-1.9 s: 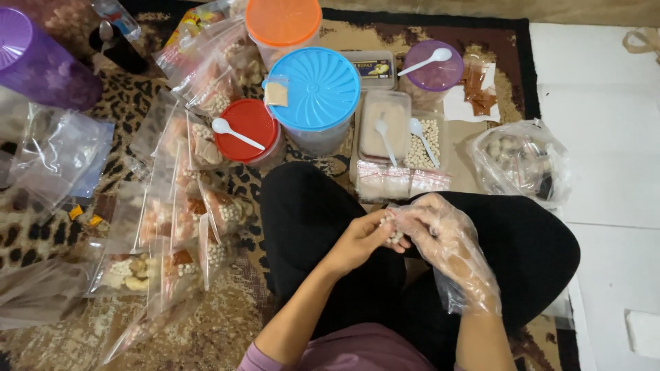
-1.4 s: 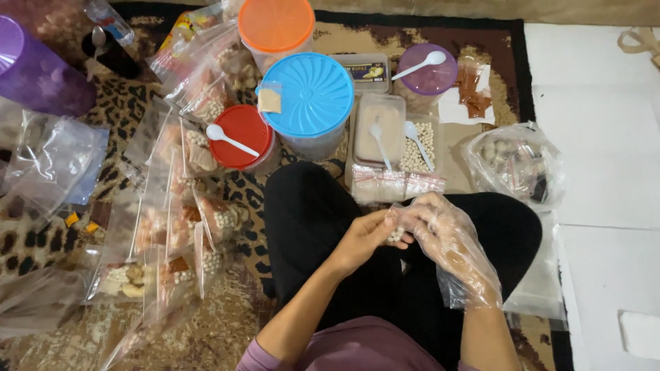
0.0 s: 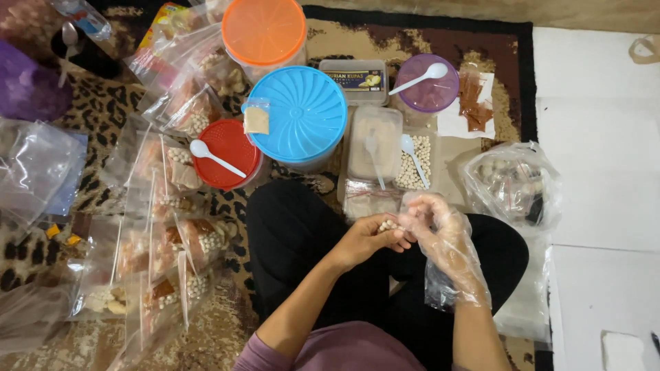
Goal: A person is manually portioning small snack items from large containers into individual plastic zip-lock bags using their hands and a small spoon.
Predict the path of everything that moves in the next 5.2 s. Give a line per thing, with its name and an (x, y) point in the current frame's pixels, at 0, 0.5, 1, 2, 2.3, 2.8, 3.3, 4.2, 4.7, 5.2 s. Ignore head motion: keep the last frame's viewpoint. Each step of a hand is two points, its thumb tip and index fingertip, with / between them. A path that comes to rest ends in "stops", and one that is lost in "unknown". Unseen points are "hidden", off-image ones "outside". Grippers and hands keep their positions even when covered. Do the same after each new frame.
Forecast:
small zip bag of white snack balls: (390, 225) (392, 227) (388, 233) (390, 238) (389, 238) (382, 242) (385, 240) (383, 235) (378, 230) (380, 224)
left hand: (403, 232)/(408, 227) (395, 218)/(396, 214) (393, 222)/(391, 220) (395, 225)/(393, 222) (390, 225)/(388, 223) (382, 225)/(379, 224) (383, 227)/(384, 227) (391, 244)/(393, 226) (380, 237)/(378, 217) (379, 230)/(377, 203)
right hand: (404, 218)/(407, 204) (391, 217)/(396, 213) (390, 219)/(395, 220) (393, 225)/(392, 226) (395, 224)/(396, 227) (387, 230)/(392, 235) (393, 233)/(393, 235) (392, 232)/(392, 236) (384, 230)/(380, 227) (400, 227)/(400, 210)

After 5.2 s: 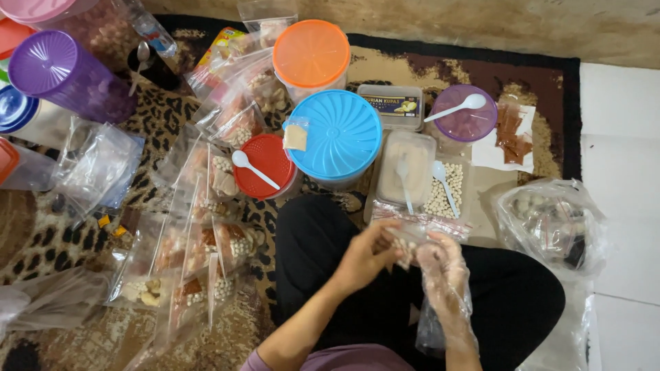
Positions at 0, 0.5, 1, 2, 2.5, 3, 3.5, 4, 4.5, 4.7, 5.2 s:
small zip bag of white snack balls: (403, 247) (303, 131) stops
empty clear zip bag: hidden hidden hidden hidden hidden hidden hidden (446, 232) (441, 272) (428, 285) (428, 297)
left hand: (402, 253)/(402, 226) (305, 136)/(293, 108) (347, 173)/(351, 161) (395, 194)/(383, 172) (396, 192)/(382, 172) (395, 192)/(381, 173) (391, 194)/(377, 175) (392, 197)/(376, 177) (393, 235)/(400, 229) (406, 254)/(416, 260) (414, 281)/(416, 281)
right hand: (424, 252)/(425, 235) (430, 248)/(429, 237) (427, 196)/(435, 193) (493, 206)/(497, 200) (454, 215)/(472, 198) (468, 222)/(471, 207) (463, 235)/(460, 231) (456, 240)/(456, 238) (464, 256)/(467, 249) (443, 262)/(452, 249) (437, 272)/(444, 256)

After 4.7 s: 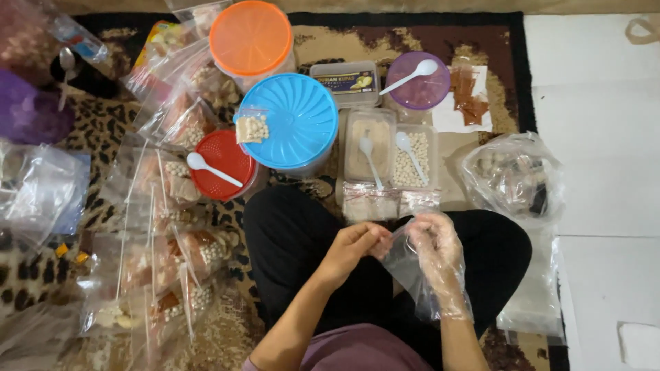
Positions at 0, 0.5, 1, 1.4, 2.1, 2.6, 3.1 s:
empty clear zip bag: (402, 256) (402, 267) (404, 267) (393, 260) (419, 220) (392, 232) (392, 214)
left hand: (378, 229)/(388, 233) (387, 254)/(390, 253) (386, 254)/(390, 259) (381, 249)/(380, 254) (420, 226)/(414, 231) (377, 235)/(373, 233) (400, 247)/(393, 188)
right hand: (414, 230)/(420, 217) (407, 241)/(412, 224) (407, 242)/(409, 227) (398, 239)/(398, 237) (423, 223)/(426, 232) (394, 229)/(402, 239) (391, 217)/(399, 221)

